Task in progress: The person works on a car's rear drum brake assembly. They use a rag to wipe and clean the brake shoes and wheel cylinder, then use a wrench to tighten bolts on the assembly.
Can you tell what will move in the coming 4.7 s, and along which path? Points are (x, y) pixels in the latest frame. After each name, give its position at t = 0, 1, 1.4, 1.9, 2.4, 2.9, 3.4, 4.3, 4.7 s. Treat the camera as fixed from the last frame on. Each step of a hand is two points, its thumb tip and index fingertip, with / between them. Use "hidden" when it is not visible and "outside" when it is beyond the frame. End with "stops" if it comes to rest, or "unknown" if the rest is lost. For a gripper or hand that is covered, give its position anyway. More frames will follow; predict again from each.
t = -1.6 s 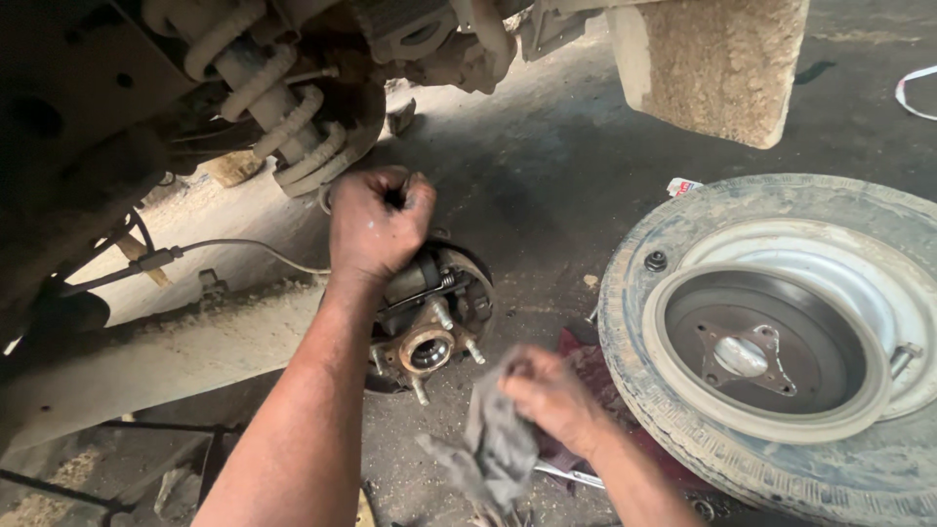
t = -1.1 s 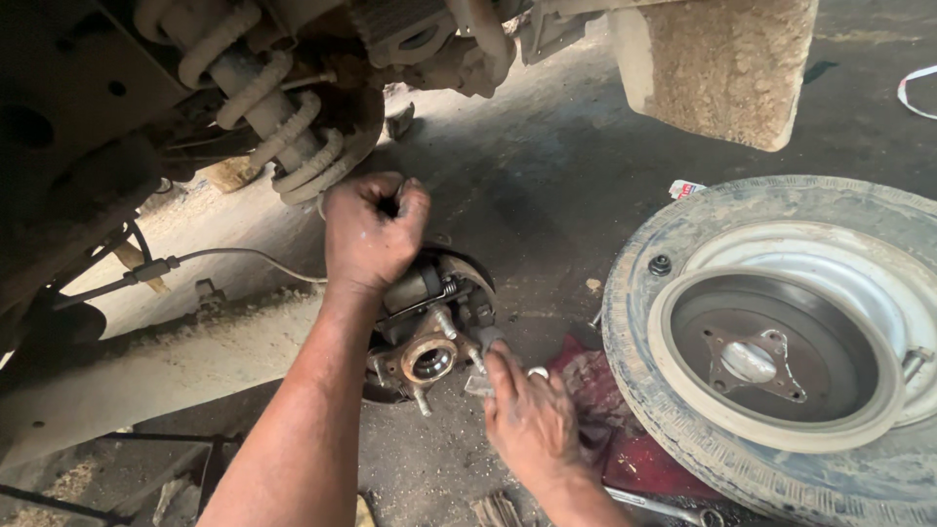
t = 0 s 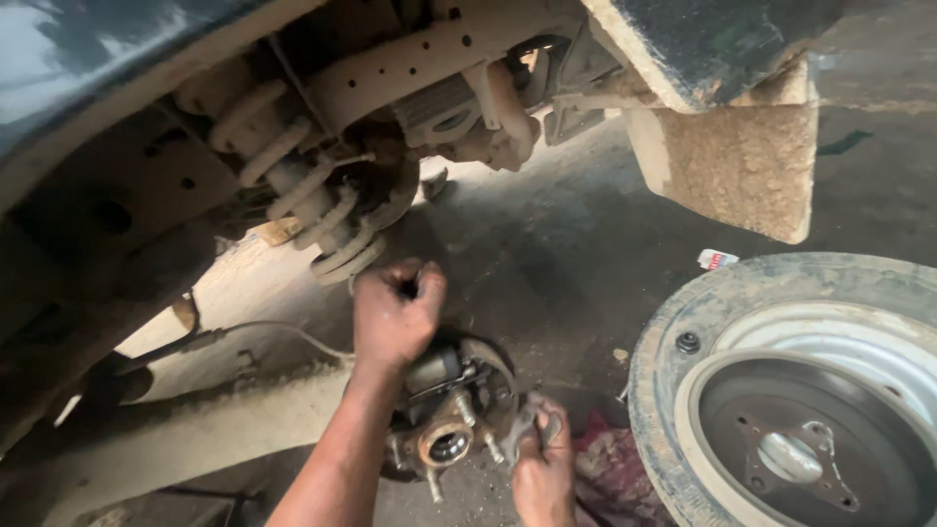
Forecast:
grey rag: (521, 427) (524, 494) (336, 374) (346, 482) (413, 426) outside outside outside (367, 499)
left hand: (434, 268)/(428, 296) (474, 492)/(471, 512) (386, 399)/(369, 389) (319, 486)/(334, 462) (395, 442)/(390, 410) (433, 515)/(427, 498) (442, 494)/(433, 482) outside (346, 466)/(361, 411)
right hand: (524, 436)/(527, 405) (561, 422)/(551, 417) (564, 421)/(557, 425) (571, 437)/(561, 437) (544, 424)/(545, 431) (499, 522)/(495, 472) (489, 523)/(492, 500) (470, 456)/(463, 433) (517, 429)/(506, 401)

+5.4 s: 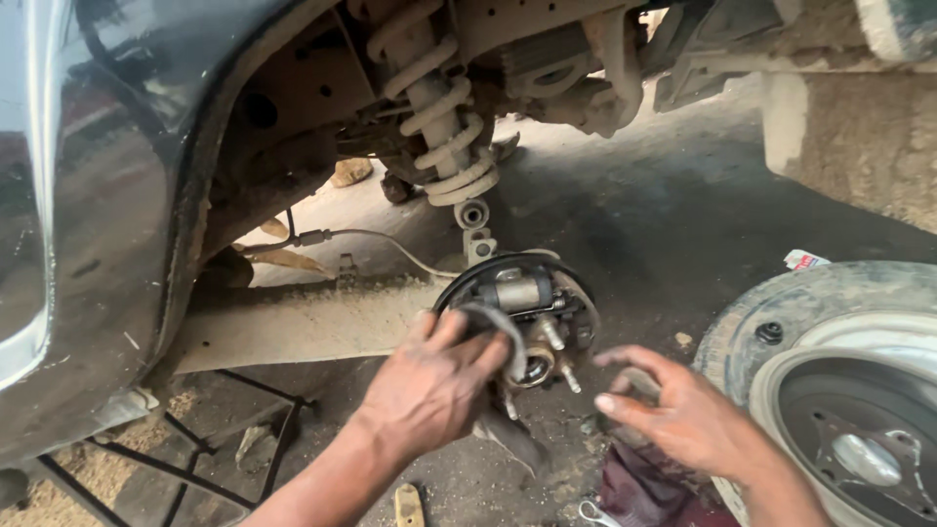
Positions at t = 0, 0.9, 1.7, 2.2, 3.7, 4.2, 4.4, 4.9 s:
grey rag: (498, 381) (476, 362) (514, 381) (481, 387) (452, 308) (459, 307) stops
folded strip of sandpaper: (638, 384) (662, 376) (627, 379) (625, 373) (529, 314) (508, 318) (536, 315) (511, 315)
left hand: (477, 383)/(497, 344) (449, 426)/(461, 344) (512, 385)/(495, 326) (488, 397)/(477, 384) (495, 343)/(456, 265) stops
right hand: (597, 401)/(593, 365) (618, 394)/(614, 368) (591, 390)/(594, 374) (613, 389)/(596, 364) (528, 327)/(522, 310) (510, 324)/(510, 313) (525, 316)/(532, 308) (507, 323)/(514, 312)

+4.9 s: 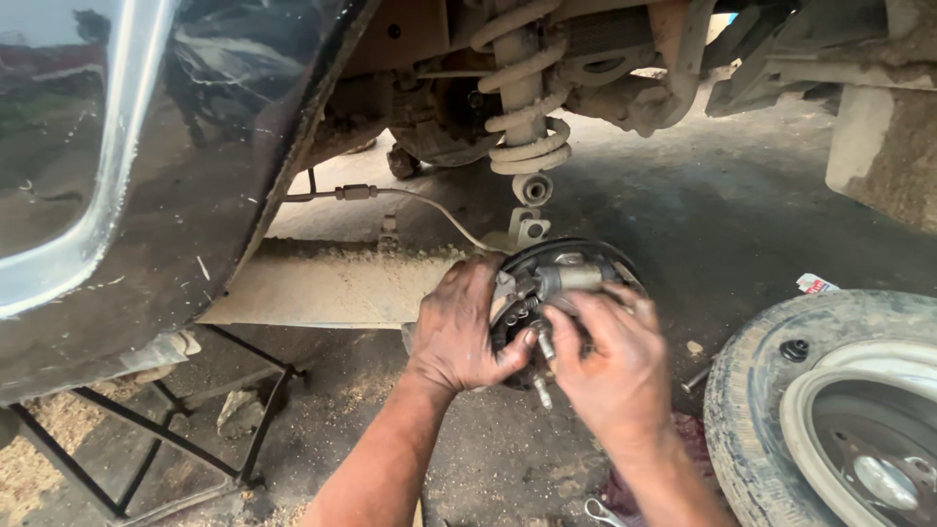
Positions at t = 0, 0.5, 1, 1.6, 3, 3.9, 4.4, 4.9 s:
folded strip of sandpaper: (561, 305) (565, 301) (565, 315) (564, 300) hidden (565, 300) (583, 299) (565, 307)
right hand: (555, 312)/(565, 302) (558, 308)/(565, 298) (587, 302)/(595, 288) (561, 303)/(571, 292) (550, 321)/(560, 320) (557, 308)/(574, 308) (565, 306)/(582, 306) (553, 314)/(568, 316)

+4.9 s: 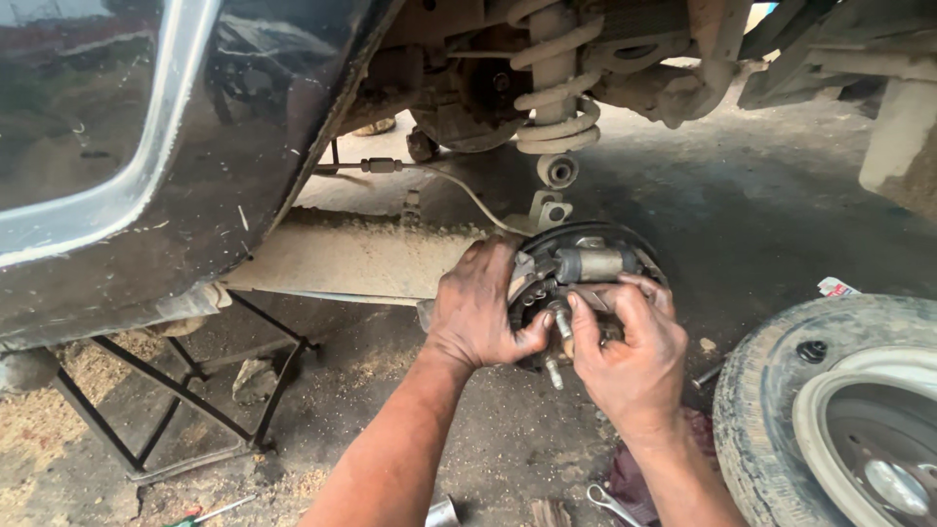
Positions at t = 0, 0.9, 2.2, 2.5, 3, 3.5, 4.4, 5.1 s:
grey rag: (521, 271) (523, 272) (524, 271) (520, 271) (523, 272) (517, 273) (517, 276) (491, 288)
folded strip of sandpaper: (589, 296) (580, 292) (565, 293) (576, 285) (600, 280) (597, 289) (595, 288) (696, 308)
left hand: (549, 317)/(518, 237) (551, 319)/(517, 240) (559, 324)/(522, 236) (556, 323)/(519, 234) (556, 323)/(523, 236) (547, 324)/(513, 239) (547, 324)/(516, 241) (521, 323)/(482, 265)
right hand: (577, 302)/(592, 305) (572, 300)/(585, 300) (578, 303)/(576, 295) (581, 293)/(584, 290) (602, 289)/(606, 279) (602, 300)/(597, 288) (618, 300)/(603, 285) (692, 319)/(678, 303)

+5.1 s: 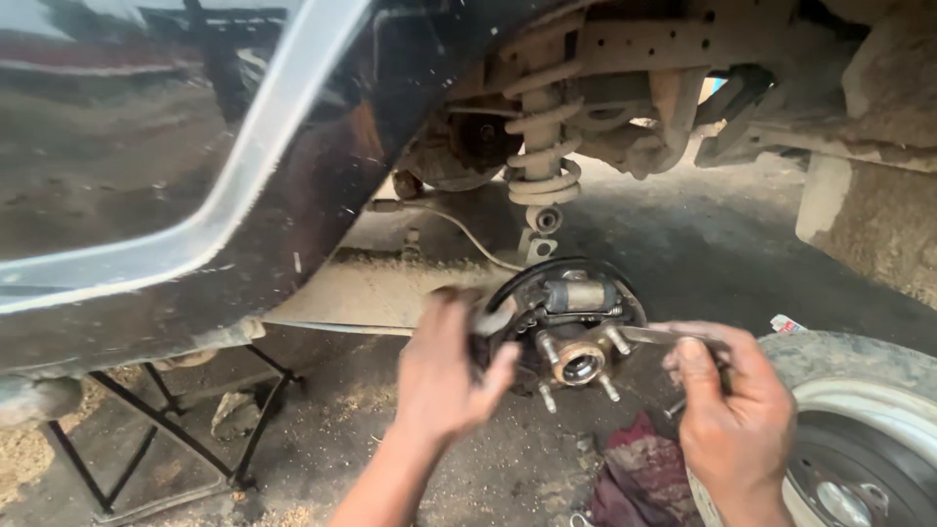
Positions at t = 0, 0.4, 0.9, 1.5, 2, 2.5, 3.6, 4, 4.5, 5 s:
grey rag: (490, 318) (491, 484) (458, 478) (427, 496) stops
folded strip of sandpaper: (662, 335) (449, 408) (479, 387) (521, 357) hidden hidden hidden hidden hidden hidden
four-stud wheel hub: (580, 365) (580, 365) (555, 360) (549, 364) stops
left hand: (511, 349)/(474, 297) (454, 400)/(476, 396) (513, 487)/(517, 483) (521, 371)/(524, 356) (527, 361)/(533, 355) (530, 372)/(537, 346) (529, 377)/(534, 366) (530, 364)/(535, 355) (529, 386)/(537, 362) (534, 369)/(538, 351)
right hand: (659, 344)/(647, 331) (501, 475)/(512, 405) (540, 365)/(574, 332) (578, 352)/(597, 331) (579, 348)/(598, 334) (578, 349)/(594, 331) stops

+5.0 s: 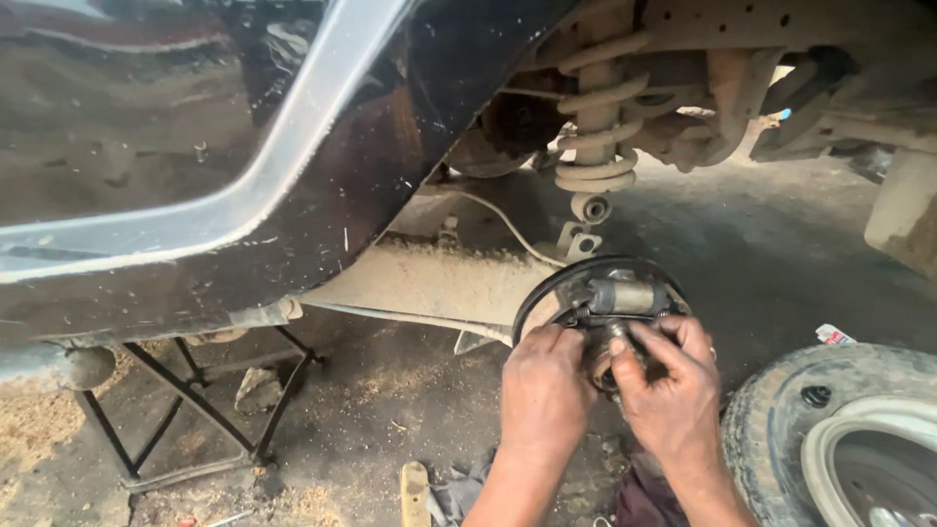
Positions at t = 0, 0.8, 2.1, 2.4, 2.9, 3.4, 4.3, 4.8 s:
left hand: (573, 365)/(578, 347) (550, 359)/(560, 345) (564, 364)/(579, 349) (571, 363)/(584, 343) (577, 360)/(587, 343) (577, 357)/(587, 344) stops
right hand: (613, 348)/(633, 326) (614, 340)/(635, 319) (628, 333)/(640, 322) stops

